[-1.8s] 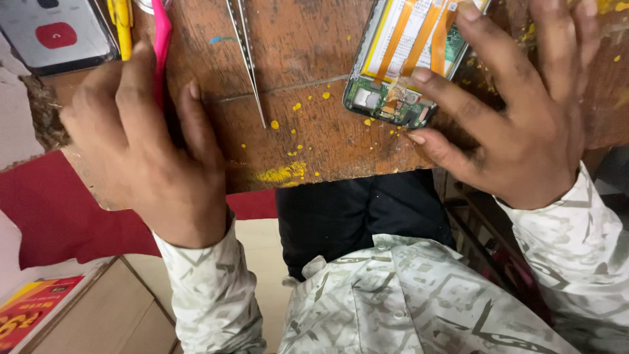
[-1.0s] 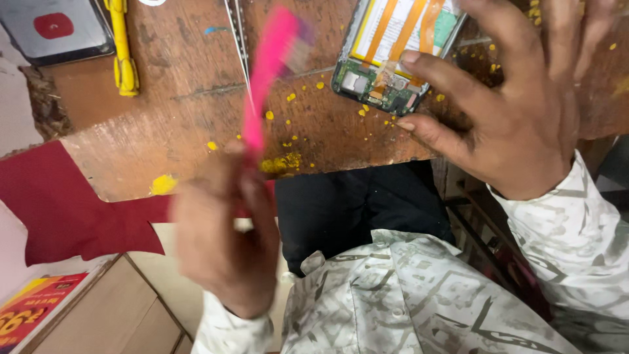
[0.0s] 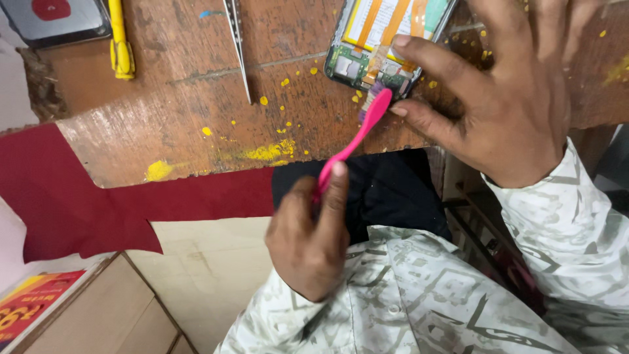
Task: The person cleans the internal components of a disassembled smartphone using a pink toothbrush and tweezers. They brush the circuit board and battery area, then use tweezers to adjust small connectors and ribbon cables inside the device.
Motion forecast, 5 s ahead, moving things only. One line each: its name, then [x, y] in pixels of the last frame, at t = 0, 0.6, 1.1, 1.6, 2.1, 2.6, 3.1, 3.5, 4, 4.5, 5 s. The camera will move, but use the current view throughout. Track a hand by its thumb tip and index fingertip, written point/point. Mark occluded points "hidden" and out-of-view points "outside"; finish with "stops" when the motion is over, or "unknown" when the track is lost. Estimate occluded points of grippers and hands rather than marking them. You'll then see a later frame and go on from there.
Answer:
pink toothbrush: [346, 152] [235, 126] [135, 55] stops
metal tweezers: [236, 34] [236, 34] [230, 15] [246, 96] [286, 155] [293, 164] [302, 159] [299, 153] [278, 136] [281, 147] [287, 147]
opened smartphone with exposed battery: [395, 22] [403, 7] [399, 29] [391, 23] [382, 17] [403, 2] [401, 6] [407, 4] [422, 7] [412, 3] outside
left hand: [320, 198]/[334, 159] [240, 172]/[234, 140] [209, 89]/[214, 15] [233, 107]/[215, 96] [296, 128]/[282, 123] [317, 120]/[294, 125] [319, 115]/[301, 117] [314, 114]/[292, 117] [285, 96]/[264, 83] [292, 109]/[265, 89] [301, 116]/[271, 87]
right hand: [412, 111]/[413, 51] [412, 108]/[416, 49] [440, 93]/[388, 10] unknown

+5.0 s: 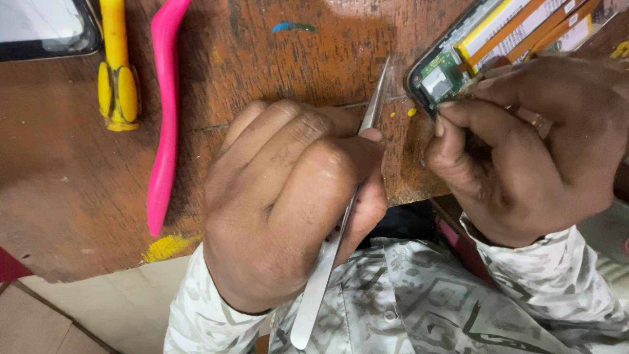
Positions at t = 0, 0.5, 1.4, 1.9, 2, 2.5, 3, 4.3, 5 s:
metal tweezers: [346, 205] [336, 198] [315, 183] [322, 205] [326, 197] [321, 200] [372, 248] [427, 225] [452, 149]
opened smartphone with exposed battery: [521, 28] [529, 25] [528, 26] [526, 33] [523, 30] [520, 34] [508, 48] [488, 44] [487, 47]
left hand: [385, 177]/[365, 147] [374, 151]/[359, 135] [345, 129]/[329, 127] [357, 149]/[333, 159] [359, 149]/[335, 155] [364, 151]/[328, 159] [410, 198]/[387, 200] [464, 171]/[459, 179] [504, 133]/[478, 143]
right hand: [428, 125]/[458, 106] [437, 135]/[468, 120] [451, 132]/[483, 134] [444, 130]/[475, 127] [447, 131]/[474, 126] [452, 136]/[477, 123] [455, 163]/[513, 128] [482, 135]/[544, 73] [487, 132]/[551, 85]

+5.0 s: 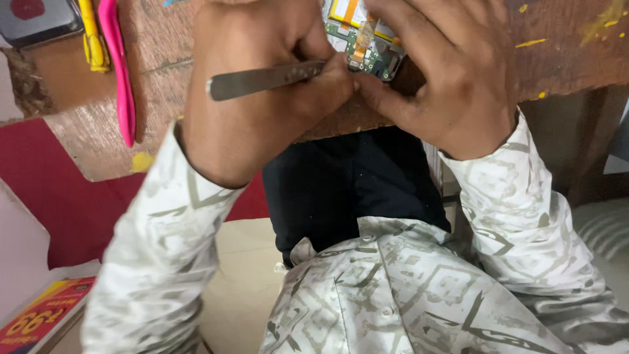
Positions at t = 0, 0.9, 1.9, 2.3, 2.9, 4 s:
metal tweezers: [290, 75] [303, 141] [318, 146] [317, 152] [319, 170] [321, 153]
opened smartphone with exposed battery: [369, 15] [367, 18] [369, 5] outside [400, 4] [410, 17]
left hand: [337, 61]/[305, 67] [343, 109]/[314, 106] [346, 105]/[325, 107] [349, 108]/[325, 109] [360, 129]/[332, 124] [344, 122]/[327, 114]
right hand: [388, 83]/[392, 24] [395, 86]/[392, 26] [394, 83]/[383, 9] [376, 82]/[374, 9] [411, 109]/[421, 40] [405, 123]/[429, 52]

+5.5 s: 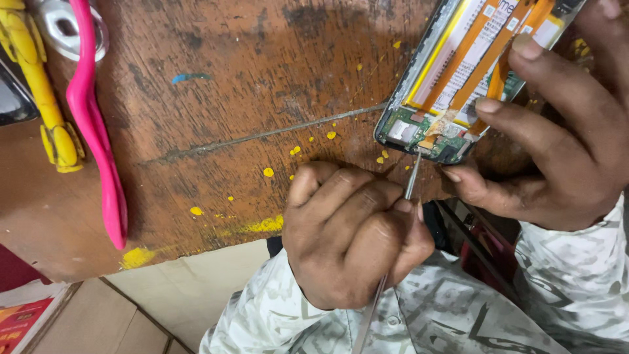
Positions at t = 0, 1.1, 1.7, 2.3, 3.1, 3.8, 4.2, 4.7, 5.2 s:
opened smartphone with exposed battery: [482, 54] [478, 41] [468, 47] [470, 45] [460, 39] stops
left hand: [411, 201]/[394, 213] [412, 197]/[398, 205] [421, 195]/[404, 209] [419, 194]/[402, 210] [420, 193]/[396, 211] [413, 189]/[396, 210] [415, 191]/[398, 207] [416, 192]/[398, 206] [416, 185]/[399, 204]
right hand: [447, 174]/[491, 102] [454, 166]/[488, 95] [449, 165]/[480, 98] [449, 166]/[482, 96] [446, 158]/[475, 94] [447, 162]/[473, 94] [445, 164]/[475, 94] [451, 160]/[478, 91] [445, 161]/[477, 93]

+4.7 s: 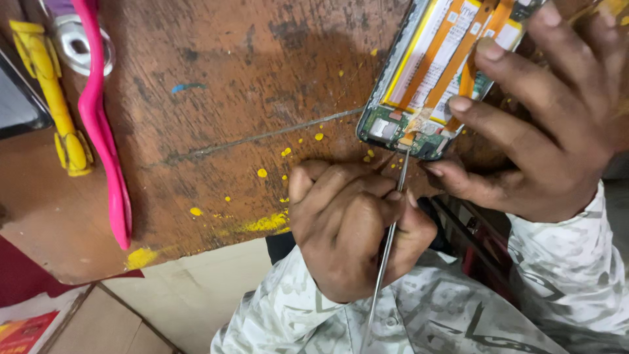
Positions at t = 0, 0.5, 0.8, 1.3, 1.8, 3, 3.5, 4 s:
metal tweezers: [386, 252] [385, 250] [384, 253] [386, 252] [386, 256] [388, 254] [386, 251] [362, 252]
opened smartphone with exposed battery: [449, 54] [451, 51] [448, 52] [450, 49] [448, 49] [449, 42] [446, 40] [447, 31]
left hand: [408, 193]/[390, 206] [407, 186]/[391, 204] [408, 189]/[392, 204] [410, 188]/[393, 204] [412, 193]/[396, 208] [410, 184]/[392, 212] [406, 187]/[390, 204] [389, 182]/[370, 201]
right hand: [443, 165]/[466, 100] [438, 166]/[465, 101] [437, 166]/[462, 104] [442, 166]/[460, 102] [439, 165]/[464, 100] [435, 165]/[462, 94] [439, 162]/[460, 93] [430, 156]/[459, 87]

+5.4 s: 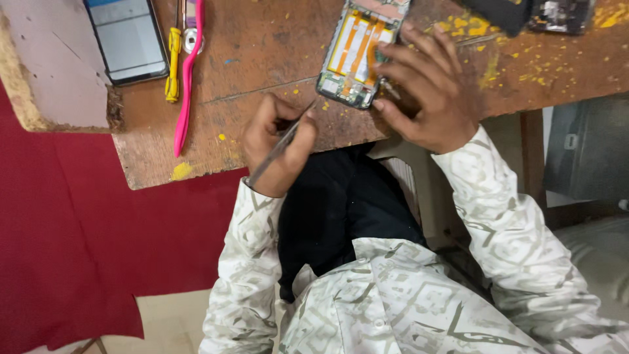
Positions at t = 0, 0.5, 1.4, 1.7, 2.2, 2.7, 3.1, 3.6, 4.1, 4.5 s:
pink toothbrush: [188, 81] [188, 81] [188, 81] [188, 81] [188, 81] [188, 81] [188, 35] [281, 110] [299, 107] [325, 129]
metal tweezers: [282, 145] [275, 136] [277, 130] [277, 130] [281, 130] [290, 129] [245, 31] stops
left hand: [310, 113]/[293, 122] [305, 106]/[290, 117] [306, 100]/[290, 110] [305, 98]/[289, 108] [309, 97]/[292, 107] [311, 101]/[296, 102] [206, 72]/[196, 43] [256, 150]/[254, 130] [298, 166]/[304, 138] [306, 172]/[311, 148]
right hand: [376, 101]/[380, 70] [371, 106]/[373, 86] [371, 106]/[370, 84] [368, 107]/[367, 86] [362, 112]/[374, 86] [356, 118]/[373, 58] [354, 110]/[371, 48] [356, 106]/[374, 43] [372, 97]/[372, 35] [388, 81]/[374, 33]

